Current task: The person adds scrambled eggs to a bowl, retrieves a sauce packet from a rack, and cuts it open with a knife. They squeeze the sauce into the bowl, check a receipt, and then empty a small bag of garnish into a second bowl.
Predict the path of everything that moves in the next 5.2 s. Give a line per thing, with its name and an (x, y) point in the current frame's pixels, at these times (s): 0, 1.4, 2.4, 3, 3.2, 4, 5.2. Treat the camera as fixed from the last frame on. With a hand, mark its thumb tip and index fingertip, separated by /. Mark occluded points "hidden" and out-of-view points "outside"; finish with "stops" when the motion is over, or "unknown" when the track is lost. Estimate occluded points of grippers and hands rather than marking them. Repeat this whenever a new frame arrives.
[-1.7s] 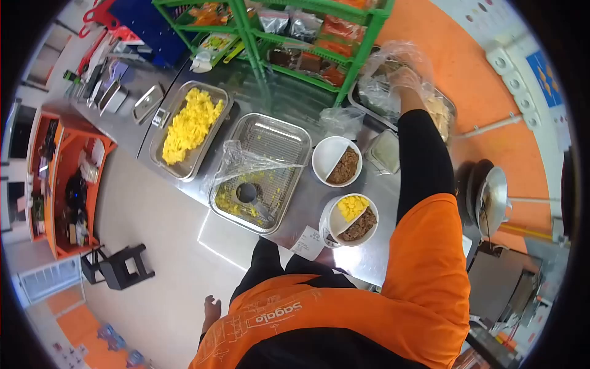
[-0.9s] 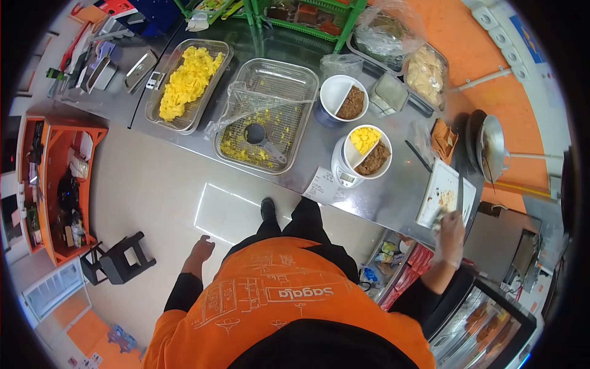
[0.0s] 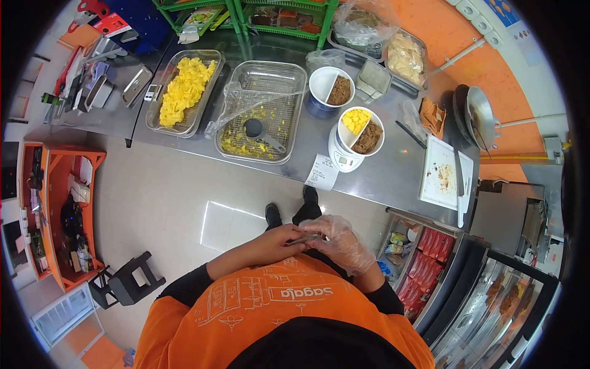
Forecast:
small green sauce sachet: (305, 239) (358, 126) hidden (350, 132) stops
orange sauce packet: hidden hidden hidden hidden hidden (312, 6) (471, 186)
left hand: (304, 249)/(309, 239) (240, 239)/(229, 234) (242, 243)/(231, 237) (239, 273)/(231, 271) (242, 278)/(236, 280) (242, 276)/(237, 278) (452, 179)/(449, 169)
right hand: (311, 240)/(309, 228) (364, 114)/(365, 112) (346, 134)/(354, 131) (318, 7)/(315, 4) outside (340, 2)/outside (488, 200)/(485, 200)

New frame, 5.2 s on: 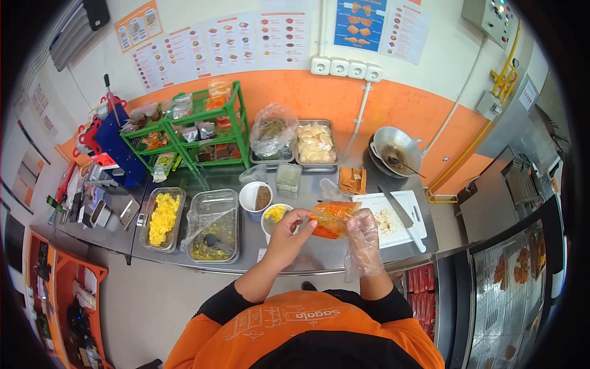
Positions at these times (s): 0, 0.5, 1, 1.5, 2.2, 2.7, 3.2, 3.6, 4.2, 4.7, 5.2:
orange sauce packet: (332, 220) (370, 196) (358, 230) (378, 232) (375, 230) (383, 230) (388, 224) stops
white-handled kitchen knife: (402, 217) (402, 217) (402, 217) (402, 217) (396, 219) (391, 227) (382, 225) (380, 224) (377, 228) (376, 228) (377, 238)
left hand: (314, 224)/(313, 218) (350, 207)/(349, 203) (348, 225)/(345, 224) (368, 230)/(369, 226) (368, 242)/(364, 226) (378, 225)/(378, 224) (376, 221)/(378, 219) stops
right hand: (349, 220)/(352, 221) (383, 209)/(385, 208) (370, 232)/(371, 233) (388, 242)/(391, 241) (404, 235)/(407, 230) (397, 248)/(398, 245) (391, 247)/(392, 245) (387, 245)/(388, 243) (383, 252)/(384, 250) (384, 251)/(385, 250) (385, 258)/(387, 260)

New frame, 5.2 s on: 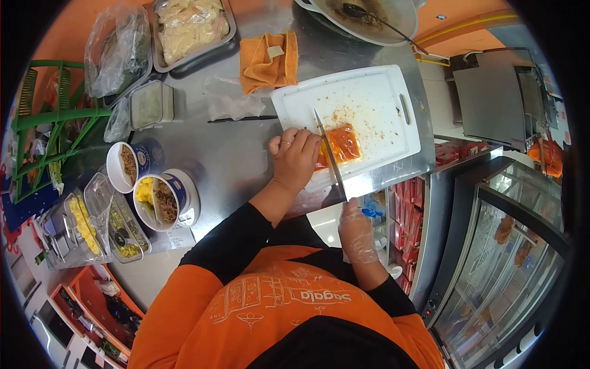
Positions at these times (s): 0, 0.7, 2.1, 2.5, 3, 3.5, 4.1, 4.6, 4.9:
orange sauce packet: (340, 145) (341, 144) (304, 162) (296, 192) (235, 240) (166, 318) (204, 290) (203, 249) (173, 192)
orange sauce packet: hidden hidden hidden hidden hidden (125, 323) (50, 140) (59, 113) (58, 111)
white-handled kitchen knife: (332, 161) (330, 151) (351, 139) stops
left hand: (317, 144)/(318, 141) (315, 145)/(317, 138) (304, 160)/(308, 159) (266, 214)/(271, 213) (191, 298)/(185, 287) (111, 337)/(111, 333) (30, 168)/(34, 161) (48, 141)/(43, 131) (57, 256)/(44, 248)
right hand: (345, 206)/(349, 206) (346, 200)/(349, 198) (318, 169)/(308, 148) (300, 218)/(296, 206) (199, 302)/(190, 298) (122, 344)/(120, 341) (169, 335)/(168, 334) (169, 300)/(172, 292) (140, 240)/(145, 235)

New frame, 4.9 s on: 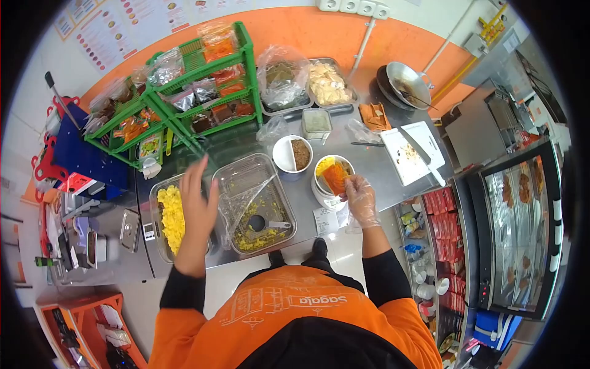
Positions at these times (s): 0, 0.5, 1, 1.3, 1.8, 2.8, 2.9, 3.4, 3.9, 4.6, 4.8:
orange sauce packet: (336, 177) (328, 178) (327, 181) (325, 178) (371, 160) stops
paper bowl with eggs and meat: (334, 175) (334, 175) (334, 175) (334, 175) (334, 175) (337, 171) (340, 170) (376, 160) stops
left hand: (214, 182)/(206, 160) (227, 304)/(219, 295) (246, 287)/(244, 281) (235, 309)/(237, 303) (230, 318)/(234, 313) (296, 281)/(279, 276) (315, 261)/(295, 254) (328, 238)/(310, 229) (328, 240)/(317, 236) (325, 241)/(325, 241) (326, 241)/(325, 241)
right hand: (346, 181)/(344, 181) (335, 178)/(338, 176) (331, 188)/(333, 182) (329, 179)/(333, 177) (343, 161)/(350, 159) (355, 171)/(353, 173) (357, 170)/(355, 172) (389, 162)/(387, 166) (381, 148)/(382, 141) (306, 154)/(306, 152) (317, 150)/(316, 149)

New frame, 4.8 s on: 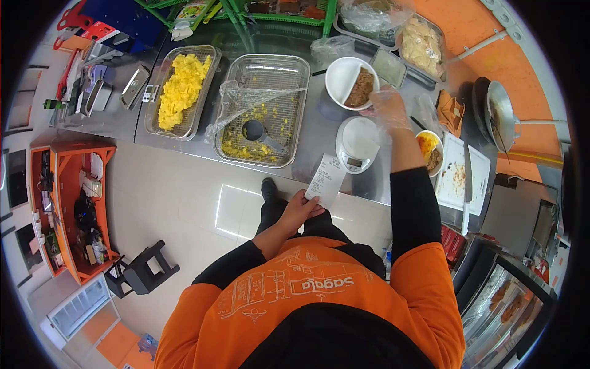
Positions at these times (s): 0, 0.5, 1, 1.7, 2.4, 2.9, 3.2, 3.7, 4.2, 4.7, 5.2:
paper bowl with meat only: (352, 84) (374, 140) (378, 151) (380, 141) (370, 135) stops
white paper receipt: (326, 181) (327, 181) (326, 180) (327, 180) (325, 180) (323, 179) (324, 179) (324, 179) (321, 187) (378, 238) (416, 298)
left hand: (317, 197)/(317, 195) (318, 197)/(318, 196) (317, 196)/(316, 195) (317, 194)/(316, 192) (313, 195)/(313, 191) (312, 194)/(311, 192) (312, 193)/(311, 192) (311, 194)/(311, 191) (304, 203)/(304, 196) (341, 256)/(357, 200) (364, 292)/(421, 268)
right hand: (370, 93)/(370, 93) (393, 148)/(392, 146) (407, 179)/(409, 174) (399, 151)/(403, 149) (394, 148)/(398, 146) (381, 181)/(381, 181) (379, 183)/(378, 184) (377, 183)/(377, 186) (339, 182)/(332, 183) (395, 213)/(381, 196) (438, 284)/(436, 259)

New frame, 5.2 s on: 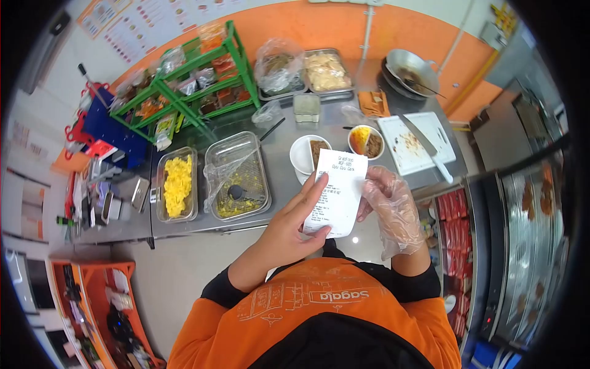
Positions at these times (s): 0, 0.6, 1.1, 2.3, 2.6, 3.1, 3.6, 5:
white paper receipt: (336, 194) (292, 206) (279, 186) (297, 177) (289, 207) (289, 196) (293, 186) (290, 185)
left hand: (322, 229)/(326, 176) (291, 239)/(279, 185) (282, 219)/(263, 170) (295, 207)/(282, 162) (291, 226)/(279, 196) (291, 216)/(278, 192) (298, 202)/(282, 178) (291, 217)/(279, 198)
right hand: (364, 185)/(355, 175) (368, 231)/(363, 225) (356, 207)/(352, 204) (363, 200)/(362, 199) (359, 206)/(358, 205) (347, 210)/(347, 206) (344, 214)/(345, 215) (334, 221)/(335, 222)

